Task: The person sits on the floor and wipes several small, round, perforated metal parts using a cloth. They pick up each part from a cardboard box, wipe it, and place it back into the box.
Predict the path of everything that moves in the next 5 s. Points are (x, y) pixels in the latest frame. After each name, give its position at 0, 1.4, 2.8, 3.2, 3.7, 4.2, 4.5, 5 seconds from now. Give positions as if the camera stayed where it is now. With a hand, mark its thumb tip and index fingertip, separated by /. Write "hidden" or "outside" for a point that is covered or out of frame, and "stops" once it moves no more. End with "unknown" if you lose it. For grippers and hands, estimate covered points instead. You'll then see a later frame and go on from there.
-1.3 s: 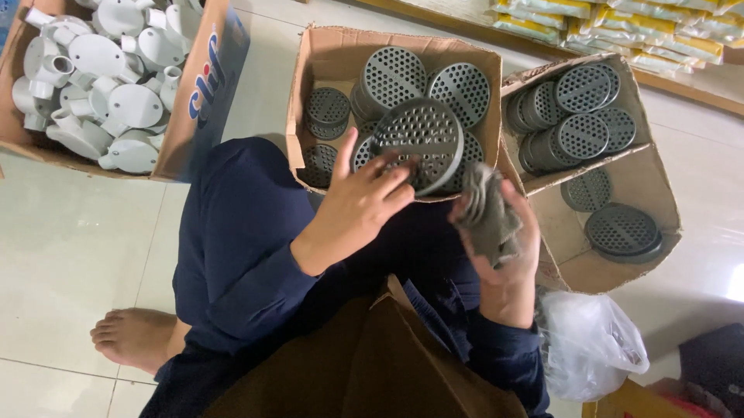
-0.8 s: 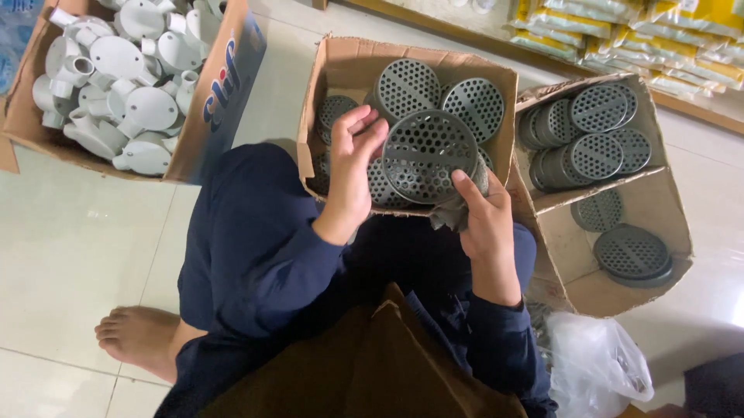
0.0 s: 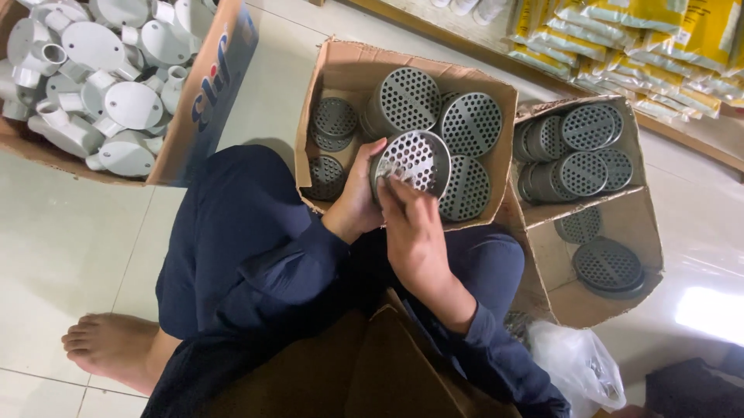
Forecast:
round gray perforated strainer: (412, 168) (325, 44) (316, 46) (327, 54) (322, 47) (329, 52) (325, 43) (339, 63)
gray-brown wiping cloth: (392, 192) (335, 4) outside (285, 18) (321, 29) (322, 20) (346, 40) (353, 6)
left hand: (387, 140)/(416, 151) (278, 20)/(320, 21) (266, 24)/(306, 22) (276, 40)/(318, 39) (269, 25)/(317, 26) (284, 31)/(321, 33) (278, 25)/(321, 24) (312, 41)/(345, 47)
right hand: (385, 210)/(378, 189) (334, 13)/(321, 5) (337, 9)/(335, 4) (306, 35)/(286, 26) (335, 29)/(323, 30) (323, 24)/(308, 17) (357, 41)/(355, 44) (362, 14)/outside

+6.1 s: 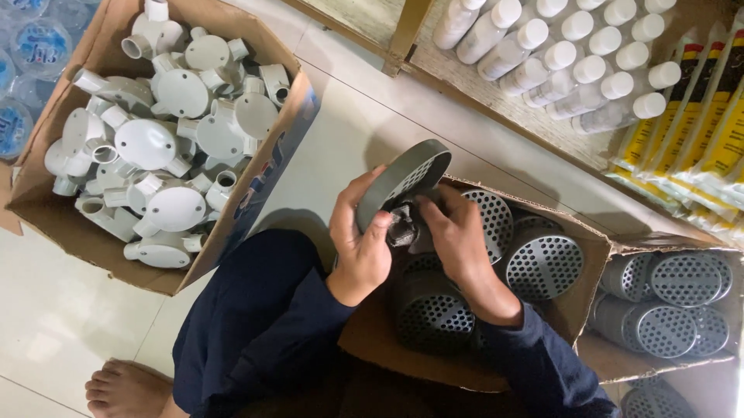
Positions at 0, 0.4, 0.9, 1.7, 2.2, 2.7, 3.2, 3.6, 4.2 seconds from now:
round gray perforated strainer: (405, 186) (435, 204) (423, 198) (450, 281) (517, 339) stops
round gray perforated strainer: (658, 405) (658, 405) (658, 405) (658, 405) (658, 405) (658, 405) (658, 405) (648, 417) (501, 322)
gray-brown wiping cloth: (408, 225) (480, 184) (430, 228) (597, 305) (615, 332) (685, 394) (657, 384) (629, 374) (575, 354)
left hand: (380, 214)/(374, 175) (422, 223)/(436, 174) (413, 235)/(431, 171) (457, 360)/(451, 234) (506, 381)/(543, 302) (554, 362)/(554, 321) (418, 317)/(408, 288) (419, 320)/(407, 287) (448, 308)/(486, 355)
right hand: (415, 197)/(405, 206) (480, 186)/(488, 170) (445, 210)/(449, 211) (617, 300)/(586, 280) (616, 333)/(626, 317) (713, 385)/(694, 371) outside outside (555, 333)/(571, 335)

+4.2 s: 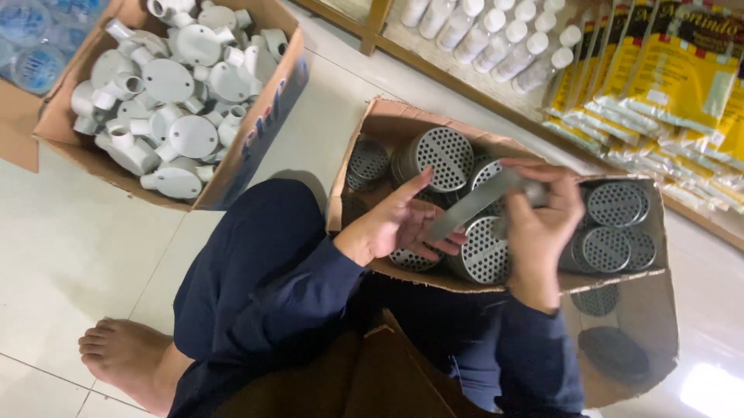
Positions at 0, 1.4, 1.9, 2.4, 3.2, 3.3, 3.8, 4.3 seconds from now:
round gray perforated strainer: (471, 206) (393, 155) (409, 175) (407, 188) (409, 203) (434, 197) (401, 201) (410, 201)
gray-brown wiping cloth: (523, 195) (403, 166) (459, 188) (452, 181) (438, 169) (436, 167) (428, 196) (421, 222)
left hand: (429, 169)/(461, 227) (350, 132)/(383, 136) (374, 149)/(402, 150) (393, 162)/(410, 159) (400, 182)/(418, 182) (403, 176)/(424, 182) (414, 218)/(424, 193) (384, 197)/(419, 192)
right hand: (508, 187)/(518, 177) (395, 195)/(398, 161) (475, 179)/(476, 152) (419, 167)/(445, 123) (434, 184)/(427, 159) (389, 196)/(383, 169) (412, 201)/(404, 171) (449, 196)/(443, 168)

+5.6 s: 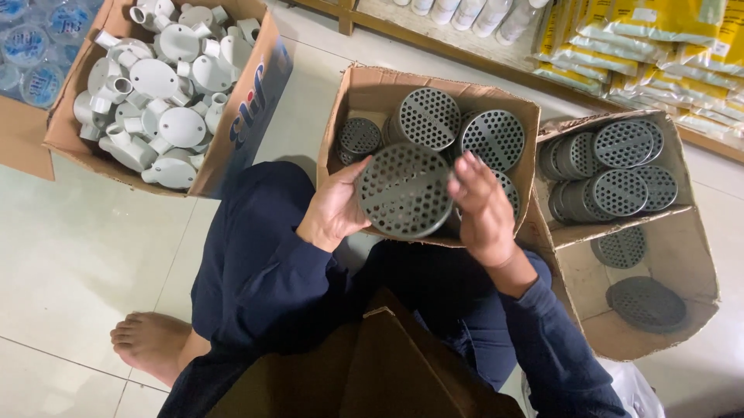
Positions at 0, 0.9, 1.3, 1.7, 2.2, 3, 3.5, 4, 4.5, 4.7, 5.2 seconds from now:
round gray perforated strainer: (406, 190) (419, 177) (414, 177) (399, 177) (399, 185) (389, 182) (355, 154) (329, 151) (333, 146) (337, 147) (330, 143)
gray-brown wiping cloth: hidden hidden (458, 207) (394, 200) (376, 205) (374, 206) (325, 168) (344, 122) (327, 159) (304, 140) (305, 162)
left hand: (367, 159)/(389, 162) (381, 159)/(383, 166) (362, 157)/(373, 161) (372, 155)/(402, 166) (359, 156)/(403, 166) (354, 153)/(393, 157) (312, 144)/(350, 145) (297, 138)/(327, 125) (310, 144)/(336, 108) (302, 141)/(331, 122) (290, 147)/(323, 140)
right hand: (462, 192)/(444, 182) (369, 206)/(373, 165) (475, 186)/(467, 172) (384, 220)/(402, 201) (368, 225)/(364, 193) (363, 232)/(358, 204) (334, 182)/(313, 175) (354, 124)/(347, 126) (326, 158)/(315, 150) (306, 159)/(284, 144) (323, 180)/(295, 168)

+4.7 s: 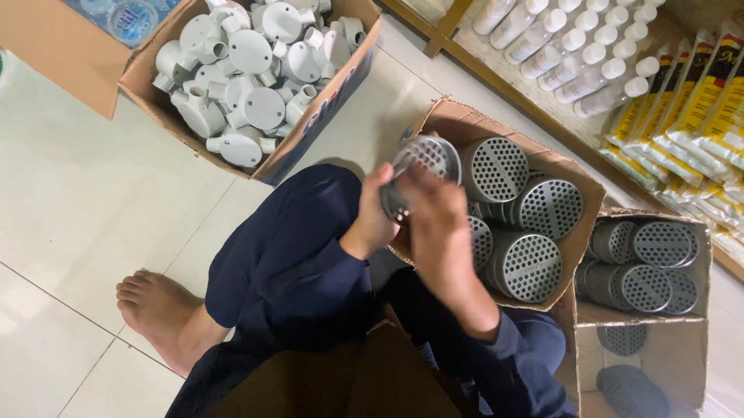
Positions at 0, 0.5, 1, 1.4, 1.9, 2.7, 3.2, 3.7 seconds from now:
round gray perforated strainer: (420, 179) (415, 173) (423, 181) (425, 186) (433, 185) (461, 206) (452, 200) (497, 162)
gray-brown wiping cloth: (413, 174) (398, 191) (405, 201) (425, 175) (422, 238) (491, 189) (461, 214) (520, 283)
left hand: (390, 164)/(420, 152) (375, 165)/(409, 168) (389, 158)/(425, 163) (391, 156)/(427, 170) (420, 193)/(440, 152) (466, 222)/(473, 178) (457, 205)/(458, 185) (498, 154)/(492, 139)
right hand: (406, 193)/(392, 173) (410, 214)/(386, 194) (419, 231)/(398, 210) (434, 188)/(409, 172) (434, 232)/(414, 217) (489, 186)/(498, 171) (475, 201)/(473, 198) (553, 251)/(513, 247)

